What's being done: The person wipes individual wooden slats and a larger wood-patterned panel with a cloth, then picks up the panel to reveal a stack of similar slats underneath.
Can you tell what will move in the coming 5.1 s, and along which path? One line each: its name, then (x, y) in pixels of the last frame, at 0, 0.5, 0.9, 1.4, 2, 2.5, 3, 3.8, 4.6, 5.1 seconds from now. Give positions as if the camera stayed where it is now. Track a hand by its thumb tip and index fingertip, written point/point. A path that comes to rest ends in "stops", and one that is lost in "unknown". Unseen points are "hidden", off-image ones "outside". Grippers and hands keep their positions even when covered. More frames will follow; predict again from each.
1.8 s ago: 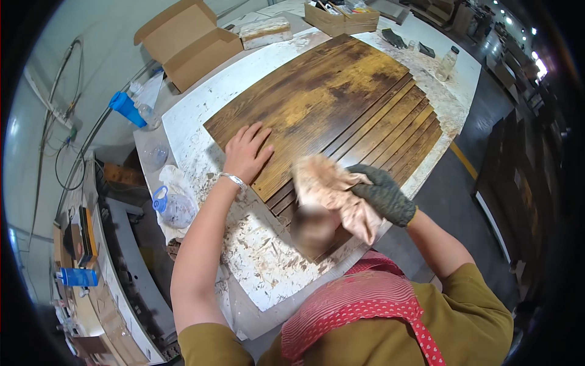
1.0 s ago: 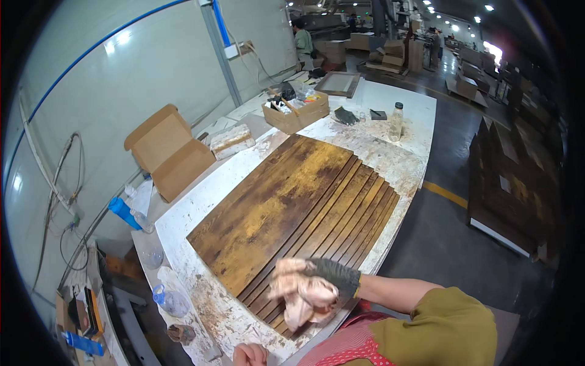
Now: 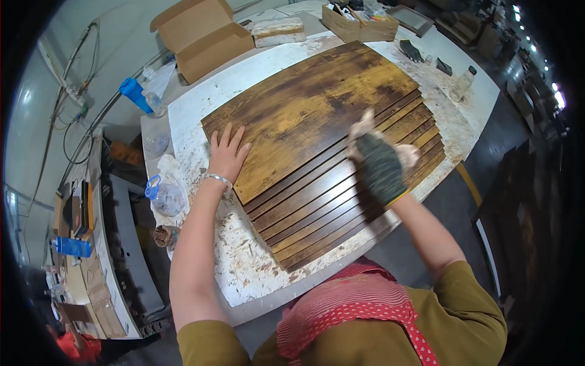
stained peach cloth: (375, 142) (323, 188) (332, 183) (368, 155) (320, 172) (437, 123) (446, 129) (436, 141) (374, 170) (362, 175)
left hand: (248, 147)/(242, 129) (254, 145)/(247, 127) (256, 144)/(249, 125) (252, 146)/(246, 128) (240, 151)/(238, 132) (230, 156)/(227, 137) unknown
right hand: (359, 154)/(356, 147) (303, 203)/(298, 192) (293, 212)/(291, 197) (358, 176)/(355, 165) (312, 210)/(299, 190) (440, 109)/(437, 108) (449, 119)/(443, 120) (435, 135)/(430, 132) (366, 185)/(349, 165) (341, 181)/(331, 180)

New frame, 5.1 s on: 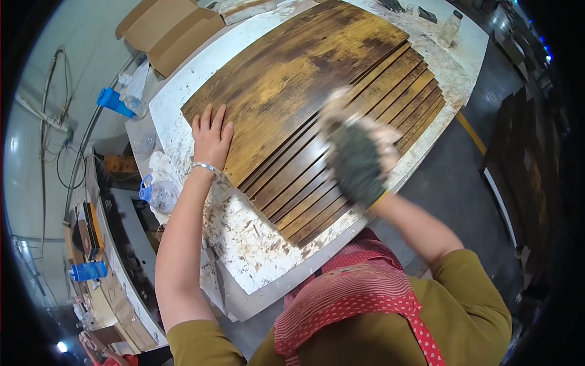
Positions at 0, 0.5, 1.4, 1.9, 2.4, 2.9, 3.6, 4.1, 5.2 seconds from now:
stained peach cloth: (358, 133) (322, 165) (367, 203) (373, 199) (461, 97) (449, 94) (303, 225) (439, 76) (438, 57)
small gray sanding block: hidden hidden (207, 252) (207, 252) (207, 252) (207, 252) (207, 252) (207, 252) (204, 268)
right hand: (338, 143)/(327, 144) (302, 188)/(297, 170) (339, 232)/(333, 216) (356, 216)/(356, 201) (450, 113)/(449, 100) (453, 105)/(447, 96) (312, 246)/(308, 243) (445, 73)/(446, 61) (327, 47)/(317, 32)

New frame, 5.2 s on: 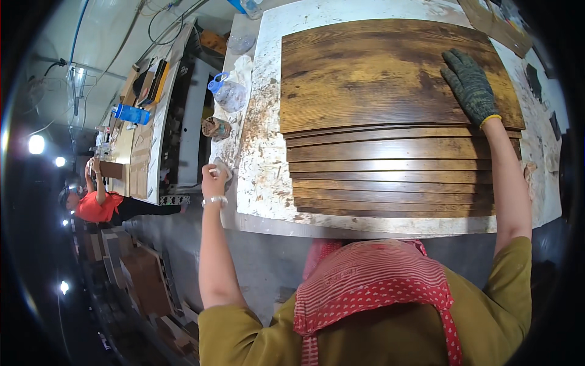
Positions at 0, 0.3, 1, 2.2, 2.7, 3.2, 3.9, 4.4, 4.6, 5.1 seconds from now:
small gray sanding block: (222, 170) (283, 202) (290, 190) (335, 191) (287, 206) (316, 206) (399, 209) (285, 216) (286, 218) (335, 222)
left hand: (225, 173)/(215, 168) (283, 208)/(273, 189) (291, 200)/(286, 181) (332, 203)/(327, 184) (289, 211)/(275, 196) (316, 215)/(307, 197) (390, 225)/(400, 211) (281, 222)/(273, 206) (286, 222)/(275, 207) (331, 235)/(329, 216)

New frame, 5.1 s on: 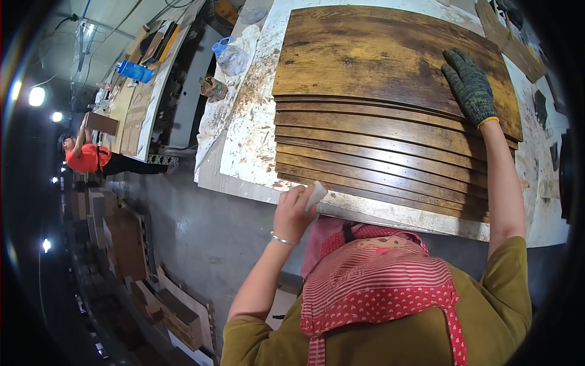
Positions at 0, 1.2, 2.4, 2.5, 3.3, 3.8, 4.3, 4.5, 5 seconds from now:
stained peach cloth: (525, 185) (525, 185) (525, 185) (525, 185) (525, 185) (497, 208) (417, 178) (387, 185) (331, 166)
small gray sanding block: (315, 194) (300, 184) (375, 208) (371, 204) (224, 146) (227, 124) (242, 145) stops
left hand: (309, 207)/(310, 188) (300, 193)/(300, 177) (368, 217)/(378, 205) (362, 214)/(373, 202) (226, 150)/(221, 137) (226, 133)/(222, 117) (419, 184)/(413, 141) (396, 195)/(400, 172) (324, 156)/(319, 143)
right hand: (448, 69)/(450, 52) (452, 80)/(456, 63) (451, 78)/(455, 60) (452, 79)/(457, 62) (465, 98)/(468, 78) (506, 205)/(513, 194) (468, 180)/(458, 161) (465, 60)/(464, 37) (448, 68)/(449, 48)

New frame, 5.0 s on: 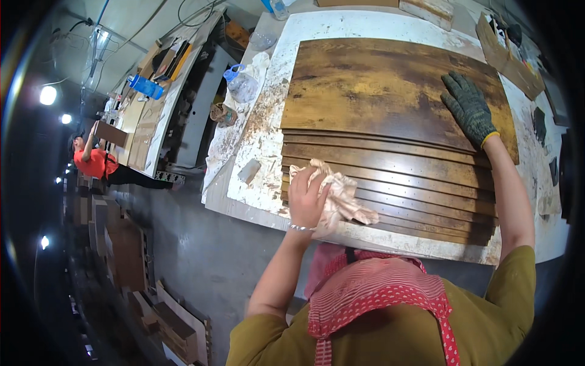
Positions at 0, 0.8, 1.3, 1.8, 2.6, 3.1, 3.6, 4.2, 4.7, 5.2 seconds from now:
stained peach cloth: (334, 195) (280, 197) (276, 196) (400, 203) (535, 200) stops
stack of wood-patterned panels: (393, 131) (393, 131) (393, 131) (393, 131) (401, 141) (404, 147) (404, 148) (420, 149) (405, 122) (412, 140)
left hand: (327, 186)/(323, 174) (260, 186)/(261, 179) (262, 179)/(257, 171) (399, 230)/(406, 174) (399, 48)/(385, 57) (407, 67)/(394, 78) (378, 58)/(366, 78) (358, 58)/(350, 82) (345, 90)/(359, 118) (330, 118)/(338, 131)

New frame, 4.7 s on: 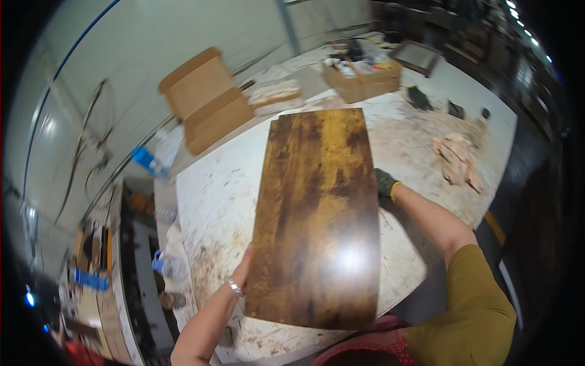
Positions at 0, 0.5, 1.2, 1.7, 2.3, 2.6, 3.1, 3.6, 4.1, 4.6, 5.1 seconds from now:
stained peach cloth: (456, 160) (456, 160) (456, 160) (440, 157) (260, 246) (243, 219) (243, 223) (287, 193) (421, 167) (430, 164) (430, 164)
stack of wood-patterned panels: (315, 215) (330, 219) (325, 227) (325, 227) (325, 227) (325, 227) (325, 227) (325, 227) (325, 227) (328, 232) (326, 233)
left hand: (255, 242)/(280, 250) (260, 271)/(272, 269) (261, 217)/(256, 211) (269, 218)/(241, 209) (241, 228)/(232, 224) (252, 211)/(244, 209) (232, 210)/(228, 210) (326, 238)/(324, 209) (243, 222)/(242, 220) (259, 204)/(244, 199) (265, 283)/(276, 272)
right hand: (360, 188)/(357, 185) (350, 168)/(346, 167) (368, 155)/(372, 139) (440, 139)/(437, 131) (321, 204)/(316, 179) (321, 215)/(313, 193) (317, 217)/(309, 194) (331, 198)/(327, 193) (431, 161)/(433, 150) (341, 179)/(347, 160) (393, 215)/(375, 216)

